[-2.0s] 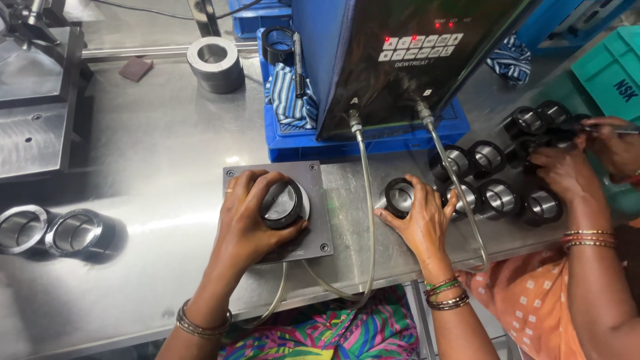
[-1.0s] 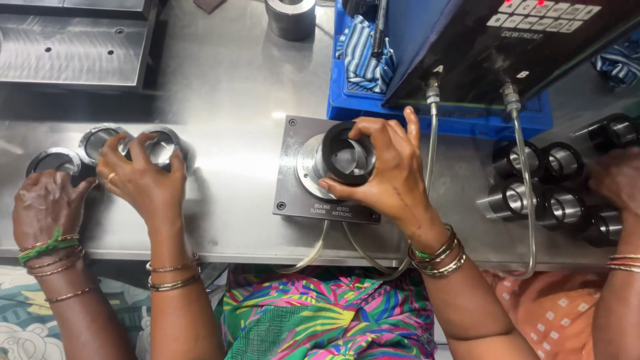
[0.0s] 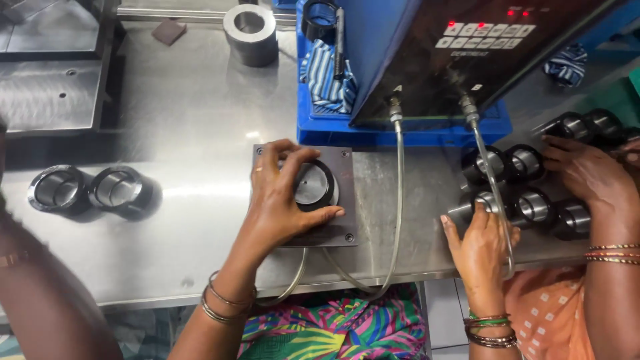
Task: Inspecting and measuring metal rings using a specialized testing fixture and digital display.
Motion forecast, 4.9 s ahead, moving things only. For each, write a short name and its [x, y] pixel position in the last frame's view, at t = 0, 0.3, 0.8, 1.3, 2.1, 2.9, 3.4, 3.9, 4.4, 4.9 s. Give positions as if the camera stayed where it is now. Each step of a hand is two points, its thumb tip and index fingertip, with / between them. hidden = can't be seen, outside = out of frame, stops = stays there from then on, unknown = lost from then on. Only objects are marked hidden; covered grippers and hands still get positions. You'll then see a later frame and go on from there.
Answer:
black metal ring: [311, 185] [310, 183] [311, 184] [191, 161] [102, 208] stops
black metal ring: [482, 207] [466, 209] [467, 206] [445, 203] [305, 182] [316, 186] [322, 190] [262, 163] [185, 186] [155, 179]
black metal ring: [483, 165] [483, 165] [483, 165] [483, 165] [483, 165] [465, 181] [438, 207] [441, 207] [404, 189] [306, 178]
left hand: [335, 215]/[322, 160] [331, 219]/[322, 167] [329, 206]/[315, 161] [225, 170]/[185, 144] [291, 173]/[272, 146] [336, 214]/[308, 157] [333, 214]/[319, 161] [290, 177]/[250, 135] [214, 198]/[181, 172] [194, 178]/[165, 170]
right hand: [443, 220]/[479, 204] [440, 219]/[470, 204] [437, 214]/[480, 187] [420, 217]/[455, 179] [291, 210]/[301, 149] [434, 193]/[467, 170] [414, 217]/[445, 186] [416, 219]/[447, 188] [378, 213]/[408, 158] [286, 207]/[297, 146]

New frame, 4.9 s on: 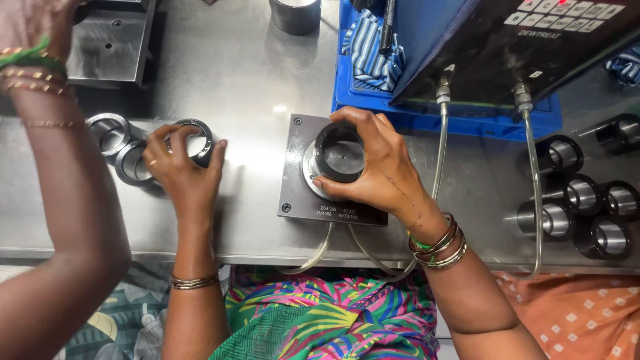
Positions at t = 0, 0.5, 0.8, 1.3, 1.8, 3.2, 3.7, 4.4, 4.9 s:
black metal ring: [191, 141] [195, 128] stops
black metal ring: [341, 152] [347, 158] [345, 160] [360, 161] [362, 156] [183, 167] stops
black metal ring: [548, 219] [548, 219] [548, 219] [548, 219] [485, 210] [344, 160] [353, 160] [350, 162] [253, 121]
black metal ring: [580, 194] [580, 194] [580, 194] [580, 194] [580, 194] [580, 194] [594, 193] [482, 199] [489, 200]
left hand: [225, 146]/[198, 135] [369, 183]/[340, 119] [347, 196]/[354, 143] [364, 201]/[354, 132] [370, 181]/[351, 122] [291, 173]/[265, 140] [359, 194]/[364, 146] [365, 191]/[357, 138] [289, 143]/[252, 104]
right hand: [319, 180]/[336, 116] [394, 172]/[420, 133] [484, 224]/[516, 203] [482, 208]/[499, 195] [459, 211]/[489, 190] [364, 175]/[389, 133] [522, 184]/[572, 170] [452, 206]/[498, 179] [462, 205]/[498, 184]

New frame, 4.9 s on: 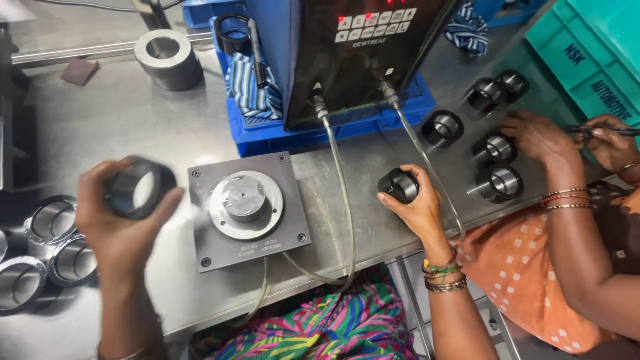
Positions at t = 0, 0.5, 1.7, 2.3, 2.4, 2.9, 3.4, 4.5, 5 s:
black metal ring: [138, 187] [127, 222] [42, 215] stops
black metal ring: [400, 186] [299, 185] [258, 199] [265, 195] [268, 196] [246, 180] [155, 217] [101, 228] [101, 228]
black metal ring: [442, 128] [442, 128] [456, 128] [422, 176] [421, 180] [415, 182] [379, 176] [243, 200] [258, 200]
black metal ring: [499, 183] [499, 183] [499, 183] [499, 183] [499, 183] [499, 183] [499, 183] [499, 183] [466, 188]
left hand: [188, 195]/[135, 170] [160, 229]/[118, 213] [288, 221]/[254, 170] [279, 233]/[265, 175] [284, 231]/[261, 170] [270, 198]/[230, 152] [186, 228]/[151, 203] [277, 226]/[231, 175] [287, 225]/[257, 176]
right hand: [380, 197]/[403, 169] [284, 210]/[295, 155] [427, 153]/[449, 134] [397, 190]/[425, 163] [394, 193]/[428, 159] [391, 195]/[420, 165] [363, 197]/[381, 146] [276, 209]/[289, 156] [442, 184]/[473, 165]

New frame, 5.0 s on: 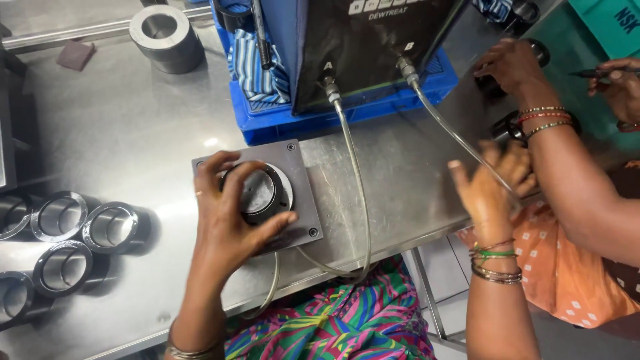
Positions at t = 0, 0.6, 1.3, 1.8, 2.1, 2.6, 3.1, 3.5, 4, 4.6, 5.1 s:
black metal ring: [257, 192] [254, 191] [143, 219] [165, 233] [129, 238] stops
black metal ring: [482, 172] [428, 178] [427, 176] [271, 185] [247, 188] [256, 182] [254, 190] [258, 182] [252, 186] [255, 193] [255, 190]
black metal ring: hidden hidden hidden hidden hidden [411, 166] [417, 169] [417, 159] [416, 159] [428, 166] [417, 166]
left hand: [290, 216]/[257, 166] [282, 207]/[250, 161] [181, 216]/[132, 206] [190, 236]/[146, 219] [159, 231]/[115, 225] [281, 207]/[233, 145] [276, 218]/[239, 156] [276, 205]/[247, 148] [269, 205]/[241, 153] [286, 213]/[262, 163] [287, 219]/[256, 158]
right hand: [452, 166]/[485, 146] [406, 181]/[420, 157] [404, 185]/[426, 157] [247, 216]/[249, 153] [227, 225]/[219, 165] [385, 169]/[399, 144] [399, 192]/[419, 175] [398, 179]/[421, 163] [395, 180]/[412, 168] [409, 192]/[415, 173] [398, 189]/[408, 173]

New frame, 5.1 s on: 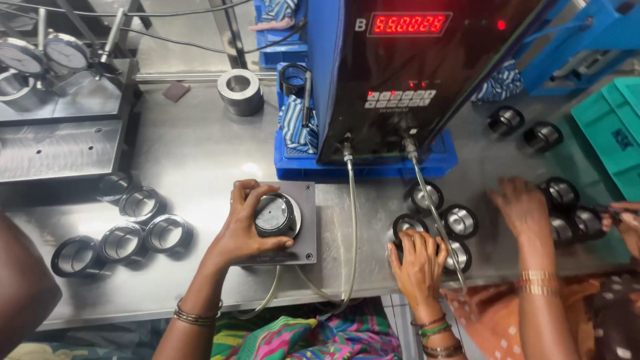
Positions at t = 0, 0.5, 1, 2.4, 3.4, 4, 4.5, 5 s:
black metal ring: [273, 215] [276, 212] [275, 215] [270, 216] [270, 215] [271, 214] [229, 185] [220, 189]
black metal ring: [409, 229] [384, 230] [379, 231] [377, 229] [375, 228] stops
left hand: [289, 242]/[279, 191] [291, 238]/[278, 190] [292, 239]/[274, 193] [284, 241]/[272, 193] [289, 240]/[273, 194] [290, 232]/[273, 191] [215, 197]/[243, 145] [173, 208]/[238, 132]
right hand: [390, 245]/[402, 233] [366, 243]/[377, 230] [365, 240]/[374, 230] [361, 234]/[372, 228] [360, 234]/[371, 228] stops

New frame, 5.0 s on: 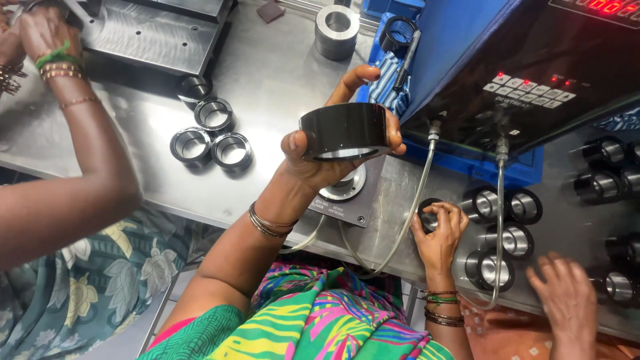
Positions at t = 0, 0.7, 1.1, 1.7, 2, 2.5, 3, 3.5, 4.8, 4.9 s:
black metal ring: [345, 132] [383, 28] [400, 20] [401, 18] [398, 18] [399, 11] [404, 11] stops
black marker pen: [408, 60] [408, 60] [408, 60] [408, 60] [408, 60] [408, 60] [407, 58] [402, 46] [340, 58] [318, 64]
left hand: [295, 137]/[373, 75] [395, 36]/[363, 43] [401, 41]/[389, 8] [390, 50]/[407, 4] [394, 51]/[402, 9] [392, 26]/outside [412, 46]/[383, 28] [400, 68]/[394, 41] [333, 72]/[331, 54] [314, 76]/[312, 58]
right hand: [412, 216]/[425, 212] [412, 217]/[426, 212] [412, 216]/[426, 213] [411, 217]/[426, 212] [411, 216]/[426, 210] [411, 216]/[426, 210] [409, 215]/[426, 210] [410, 215]/[425, 209] [410, 215]/[435, 202] [408, 215]/[441, 199]

